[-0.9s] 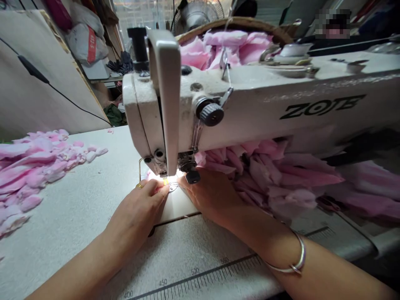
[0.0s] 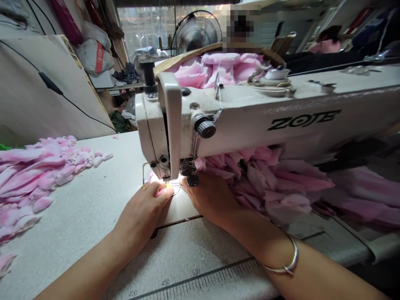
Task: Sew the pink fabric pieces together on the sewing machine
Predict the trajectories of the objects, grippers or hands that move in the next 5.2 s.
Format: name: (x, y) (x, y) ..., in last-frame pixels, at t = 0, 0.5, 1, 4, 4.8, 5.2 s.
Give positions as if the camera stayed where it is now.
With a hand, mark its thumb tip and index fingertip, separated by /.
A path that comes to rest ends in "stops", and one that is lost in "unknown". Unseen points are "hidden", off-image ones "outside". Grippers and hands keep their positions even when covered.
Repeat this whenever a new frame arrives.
pink fabric piece: (159, 183) (157, 180) (157, 187) (149, 180) stops
metal tweezers: (177, 186) (177, 187) (177, 189) (169, 213) (165, 200) (165, 199)
left hand: (163, 200)/(175, 193) (162, 201)/(175, 192) (156, 192)/(161, 191) (20, 221)/(31, 223) (146, 206)/(154, 207) (145, 205)/(153, 206)
right hand: (190, 184)/(188, 189) (185, 187)/(188, 189) (185, 189)/(186, 191) (165, 208)/(161, 196) (176, 203)/(162, 194) (176, 201)/(169, 201)

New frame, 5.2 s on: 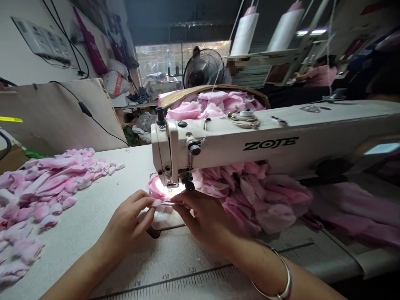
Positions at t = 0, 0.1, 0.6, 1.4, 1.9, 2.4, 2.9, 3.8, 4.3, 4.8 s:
small pale pink fabric piece: (161, 209) (161, 209) (161, 208) (162, 210) (163, 212) (171, 196) (171, 201) stops
metal tweezers: (169, 203) (169, 203) (169, 205) (170, 208) (172, 210) (183, 195) (181, 202) (179, 204) hidden hidden
left hand: (152, 207)/(159, 208) (154, 205)/(157, 211) (159, 208)/(158, 215) (158, 208)/(158, 219) (159, 209)/(162, 217) (161, 203)/(168, 200) (167, 206)/(165, 209) (165, 202)/(164, 205) (169, 203)/(168, 202) (168, 203)/(174, 199)
right hand: (177, 204)/(172, 205) (177, 205)/(171, 203) (175, 206)/(172, 207) (176, 208)/(170, 209) (177, 211)/(174, 211) (189, 196)/(193, 202) (188, 205)/(191, 212) (187, 209)/(186, 216) (181, 203)/(181, 206) (182, 199)/(182, 201)

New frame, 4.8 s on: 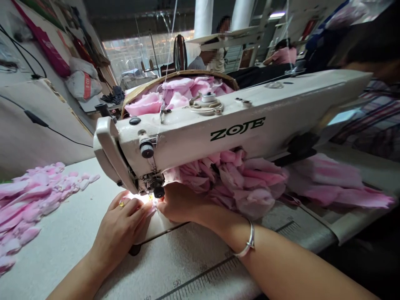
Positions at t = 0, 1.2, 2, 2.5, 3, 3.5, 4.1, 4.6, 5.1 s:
metal tweezers: hidden (157, 201) (158, 209) (154, 209) (159, 205) (157, 202) (159, 204) (154, 209) (156, 208)
left hand: (147, 211)/(153, 204) (146, 213)/(155, 206) (143, 206)/(146, 205) (146, 212)/(153, 209) (142, 216)/(154, 208) (147, 216)/(154, 206) (143, 204)/(144, 203) (146, 206)/(148, 206) (144, 221)/(155, 206)

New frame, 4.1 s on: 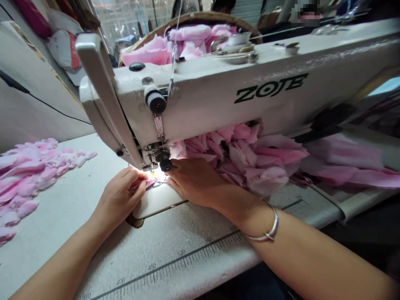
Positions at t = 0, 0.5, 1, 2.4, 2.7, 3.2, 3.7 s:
metal tweezers: (162, 181) (157, 186) (159, 185) hidden (158, 190) (158, 188) (159, 187)
left hand: (145, 181)/(146, 181) (148, 183)/(151, 183) (147, 197)/(158, 183) (146, 192)/(151, 189) (145, 187)/(146, 189) (151, 192)/(156, 191) (145, 185)/(151, 183)
right hand: (173, 176)/(169, 176) (164, 183)/(164, 185) (165, 183)/(167, 185) (163, 188)/(163, 189) (165, 188)/(164, 191) (165, 191)/(166, 195) (165, 183)/(165, 183)

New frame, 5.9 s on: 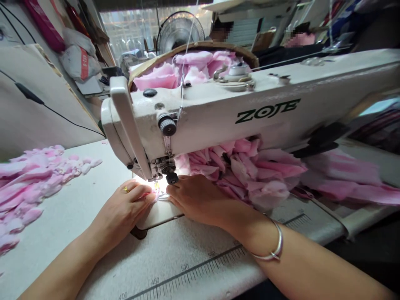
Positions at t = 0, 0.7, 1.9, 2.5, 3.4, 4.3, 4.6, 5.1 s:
metal tweezers: (164, 197) (165, 194) (167, 188) (161, 193) (160, 194) (164, 198) (163, 197) (165, 187)
left hand: (152, 202)/(159, 197) (148, 210)/(161, 193) (143, 195)/(144, 197) (142, 191)/(148, 189) (146, 192)/(153, 190) (148, 200)/(156, 192) (150, 202)/(162, 194) (150, 204)/(161, 197)
right hand: (173, 193)/(174, 195) (173, 193)/(173, 193) (173, 184)/(176, 187) (169, 190)/(170, 190) (165, 192)/(167, 189) (173, 193)/(171, 197) (172, 195)/(171, 197) (171, 185)/(176, 188)

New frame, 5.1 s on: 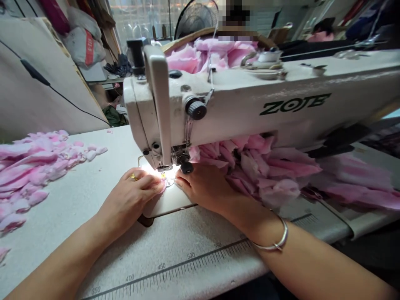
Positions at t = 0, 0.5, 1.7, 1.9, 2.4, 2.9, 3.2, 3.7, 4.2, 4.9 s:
small pale pink fabric piece: (161, 180) (157, 181) (157, 178) (158, 177) (159, 180) (159, 185) (157, 179) (154, 180) (162, 186) (151, 174)
left hand: (157, 194)/(167, 188) (158, 192)/(168, 188) (158, 194)/(167, 188) (159, 192)/(169, 186) (160, 191)/(167, 186) (163, 187)/(164, 183) (162, 180)/(157, 179) (161, 178)/(158, 182) (162, 193)/(164, 187) (157, 201)/(168, 186)

